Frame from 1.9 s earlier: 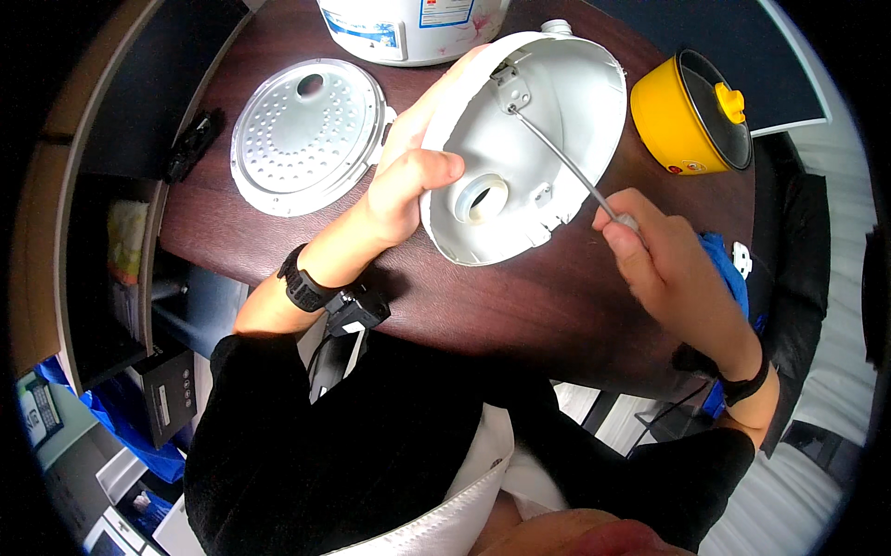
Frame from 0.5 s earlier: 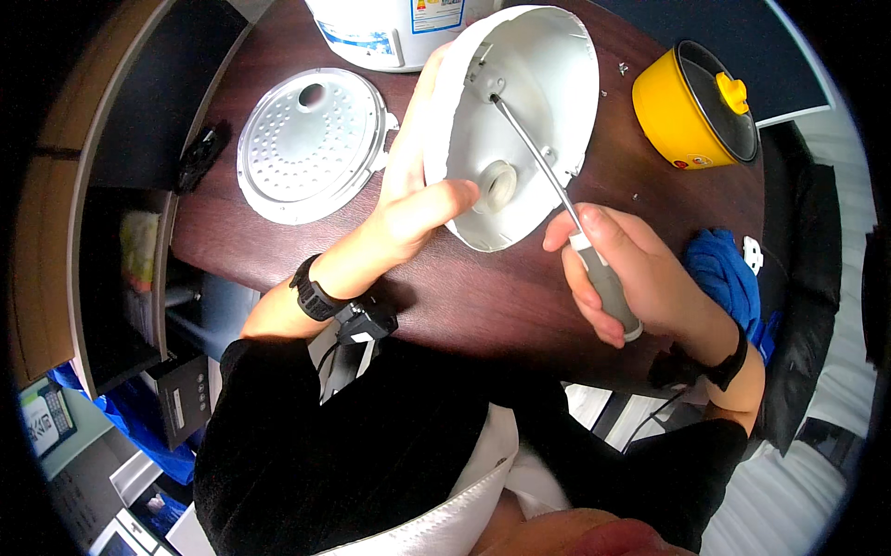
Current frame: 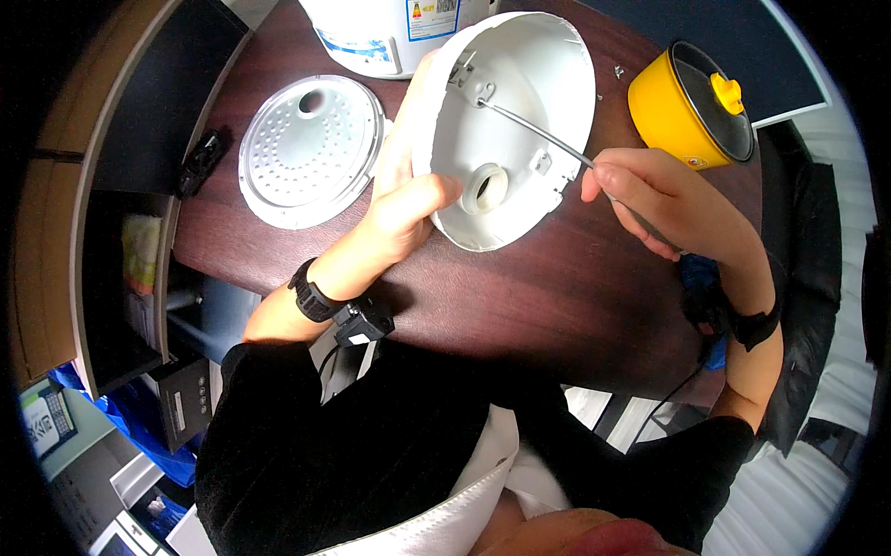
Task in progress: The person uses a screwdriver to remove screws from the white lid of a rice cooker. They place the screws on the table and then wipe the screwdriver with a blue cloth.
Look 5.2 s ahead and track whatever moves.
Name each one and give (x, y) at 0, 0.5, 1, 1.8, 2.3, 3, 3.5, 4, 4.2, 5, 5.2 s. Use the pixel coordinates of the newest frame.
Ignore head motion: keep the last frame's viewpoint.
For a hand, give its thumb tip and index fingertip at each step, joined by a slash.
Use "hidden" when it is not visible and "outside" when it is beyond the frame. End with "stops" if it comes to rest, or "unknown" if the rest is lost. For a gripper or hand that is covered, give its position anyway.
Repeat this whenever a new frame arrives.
white rice cooker lid: (504, 131) (507, 132) (491, 120) (499, 129) (504, 127) (492, 116) (499, 124) (494, 120) (495, 124) (505, 129) (507, 130)
gray-handled screwdriver: (593, 167) (600, 150) (541, 220) (594, 160) (582, 201) (553, 222) (605, 179) (573, 225) (571, 212) (574, 219) (574, 223)
left hand: (453, 193)/(461, 71) (443, 172)/(456, 74) (435, 177)/(426, 64) (438, 189)/(435, 66) (428, 183)/(439, 66) (443, 196)/(423, 55) (444, 191)/(435, 60) (443, 191)/(433, 57) (445, 195)/(439, 57) (442, 177)/(444, 63) (445, 182)/(448, 67)
right hand: (605, 173)/(595, 199) (600, 173)/(620, 167) (560, 187)/(519, 246) (598, 174)/(611, 179) (590, 204)/(585, 236) (567, 203)/(546, 258) (592, 198)/(617, 189) (585, 200)/(559, 260) (581, 204)/(568, 251) (587, 198)/(561, 250) (580, 207)/(564, 247)

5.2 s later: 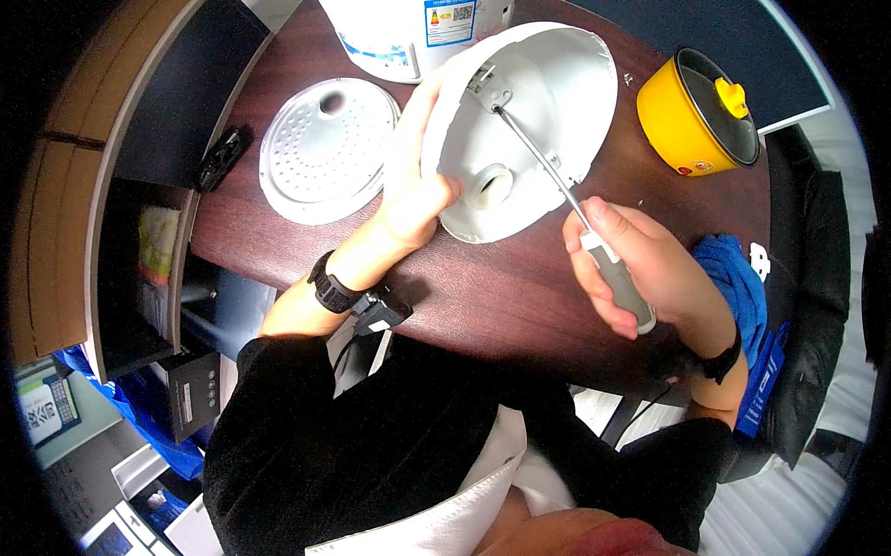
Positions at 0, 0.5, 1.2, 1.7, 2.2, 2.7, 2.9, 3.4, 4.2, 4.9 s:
gray-handled screwdriver: (583, 220) (588, 187) (574, 230) (590, 155) (618, 187) (602, 179) (590, 182) (594, 186) (600, 187) (592, 171)
small metal screw: (497, 108) (490, 104) (493, 106) (484, 99) (497, 103) (484, 97) (486, 100) (487, 101) (490, 99) (481, 96)
left hand: (461, 177)/(464, 71) (451, 176)/(455, 70) (463, 182)/(458, 68) (457, 170)/(450, 72) (435, 158)/(471, 89) (441, 163)/(458, 74) (443, 164)/(460, 73) (444, 171)/(457, 71) (446, 177)/(458, 77) (442, 174)/(443, 99)
right hand: (589, 204)/(574, 244) (586, 203)/(592, 207) (589, 200)/(559, 260) (587, 169)/(610, 171) (632, 237)/(619, 196) (642, 235)/(625, 185) (634, 232)/(615, 180) (639, 237)/(620, 183) (640, 240)/(627, 183) (640, 229)/(615, 167)

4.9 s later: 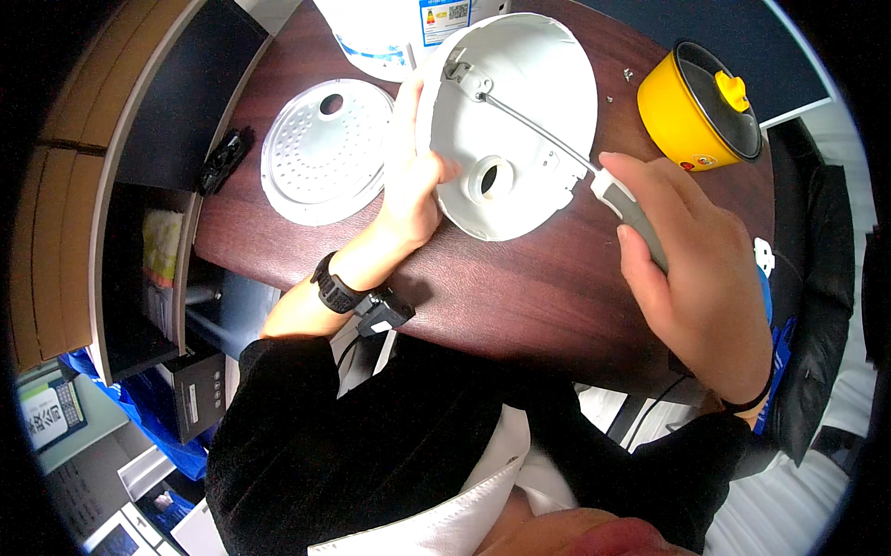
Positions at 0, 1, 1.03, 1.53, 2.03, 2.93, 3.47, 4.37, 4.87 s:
white rice cooker lid: (507, 126) (523, 147) stops
gray-handled screwdriver: (592, 168) (608, 165) (607, 165) (595, 156) (619, 150) (642, 264) (643, 256) stops
small metal screw: (482, 95) (502, 101) (501, 101) (497, 103) (495, 105) (508, 105) hidden hidden hidden
left hand: (443, 173)/(445, 98) (444, 138)/(472, 78) (444, 138)/(472, 78) (445, 139)/(474, 83) (441, 144)/(470, 82) (453, 145)/(480, 95) (453, 136)/(480, 82) stops
right hand: (642, 227)/(616, 164) (648, 204)/(639, 168) (647, 203)/(637, 168) (636, 202)/(622, 151) (672, 189)/(643, 153) (660, 278)/(671, 248) (510, 104)/(529, 96) (514, 119)/(501, 87) (514, 121)/(502, 97)

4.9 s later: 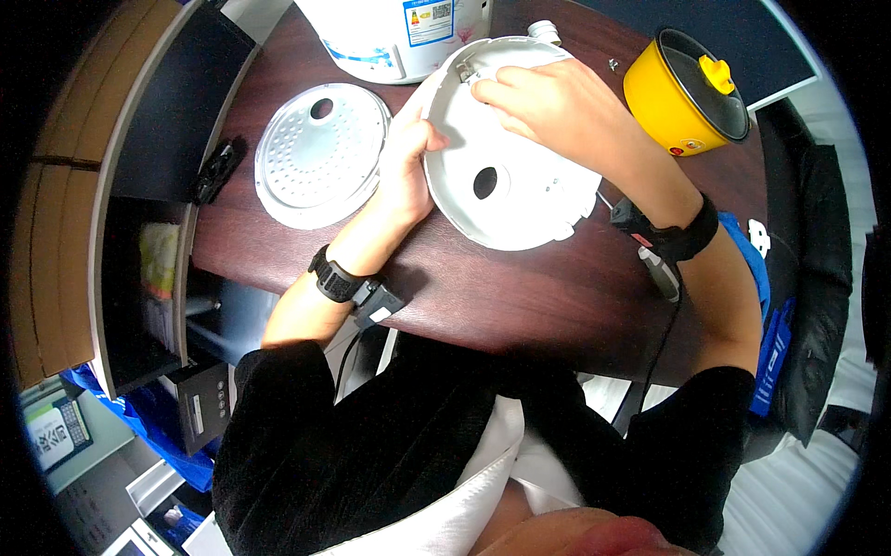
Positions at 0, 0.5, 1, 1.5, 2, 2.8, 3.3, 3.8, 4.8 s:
white rice cooker lid: (511, 145) (512, 143) (512, 142) (508, 142) (511, 142) (515, 150) (506, 120) (594, 172) (549, 168)
gray-handled screwdriver: (632, 235) (632, 235) (632, 235) (632, 235) (632, 235) (640, 245) (681, 180) (722, 166) (669, 157)
small metal screw: hidden (560, 96) (630, 155) (621, 156) (621, 156) (621, 156) hidden hidden hidden
small metal screw: (633, 184) (633, 184) (633, 184) (638, 182) (611, 136) (620, 128) hidden hidden hidden
left hand: (438, 140)/(464, 80) (433, 138)/(454, 78) (425, 134)/(442, 81) (419, 136)/(436, 86) (426, 135)/(448, 79) (437, 127)/(450, 84) (407, 113)/(438, 90) (430, 97)/(514, 135) (452, 147)/(486, 144)
right hand: (499, 115)/(486, 92) (559, 100)/(553, 102) (634, 156)/(635, 166) (630, 186)/(649, 199) (609, 139)/(622, 148) (648, 270)/(668, 266) (658, 190)/(651, 190) (687, 173)/(680, 166) (666, 175)/(664, 163)

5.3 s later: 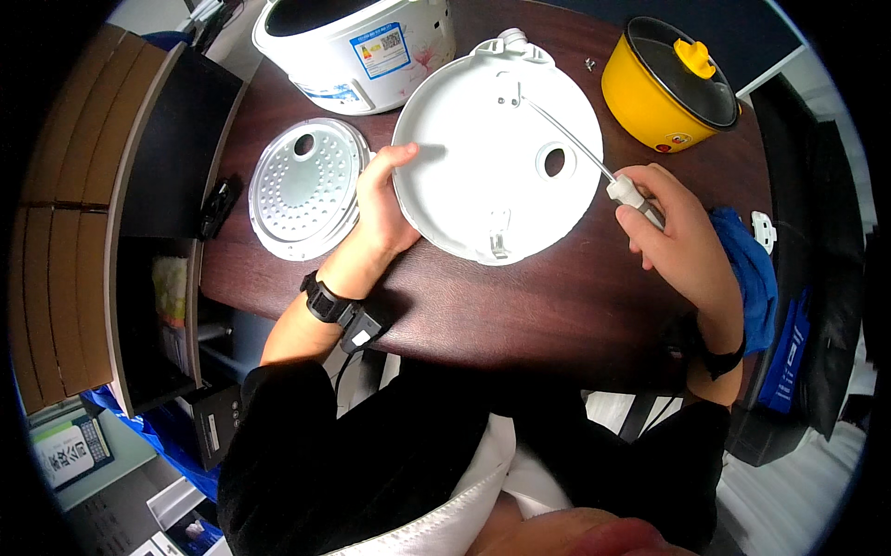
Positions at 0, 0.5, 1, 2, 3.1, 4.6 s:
white rice cooker lid: (497, 153) (504, 148) (502, 142) (498, 136) (480, 162) (462, 135)
gray-handled screwdriver: (607, 172) (596, 172) (584, 179) (582, 189) (565, 192) (575, 163)
left hand: (410, 147)/(446, 139) (425, 174)/(442, 124) (429, 185)/(428, 103) (435, 194)/(418, 97) (404, 160)/(433, 102) (397, 203)/(403, 97)
right hand: (624, 204)/(620, 179) (606, 196)/(596, 185) (600, 199)/(581, 177) (591, 212)/(565, 193) (578, 209)/(556, 203) (572, 182)/(601, 191)

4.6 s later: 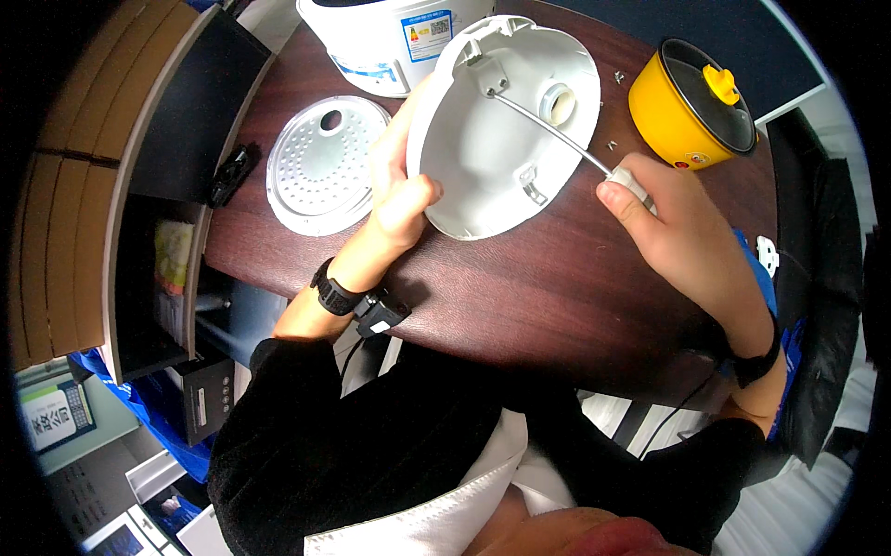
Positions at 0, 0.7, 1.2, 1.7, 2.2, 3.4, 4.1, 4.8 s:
gray-handled screwdriver: (604, 170) (581, 195) (587, 202) (593, 212) (612, 193) (567, 222) (568, 222) (558, 211)
left hand: (434, 185)/(447, 84) (443, 167)/(449, 89) (446, 172)/(447, 90) (465, 202)/(457, 95) (478, 205)/(454, 95) (447, 198)/(447, 121) (463, 200)/(443, 111) (449, 177)/(427, 79)
right hand: (605, 186)/(628, 198) (599, 189)/(580, 240) (609, 193)/(586, 248) (618, 199)/(586, 263) (623, 200)/(618, 240) (574, 253)/(561, 224) (577, 248)/(556, 201) (576, 210)/(547, 249)

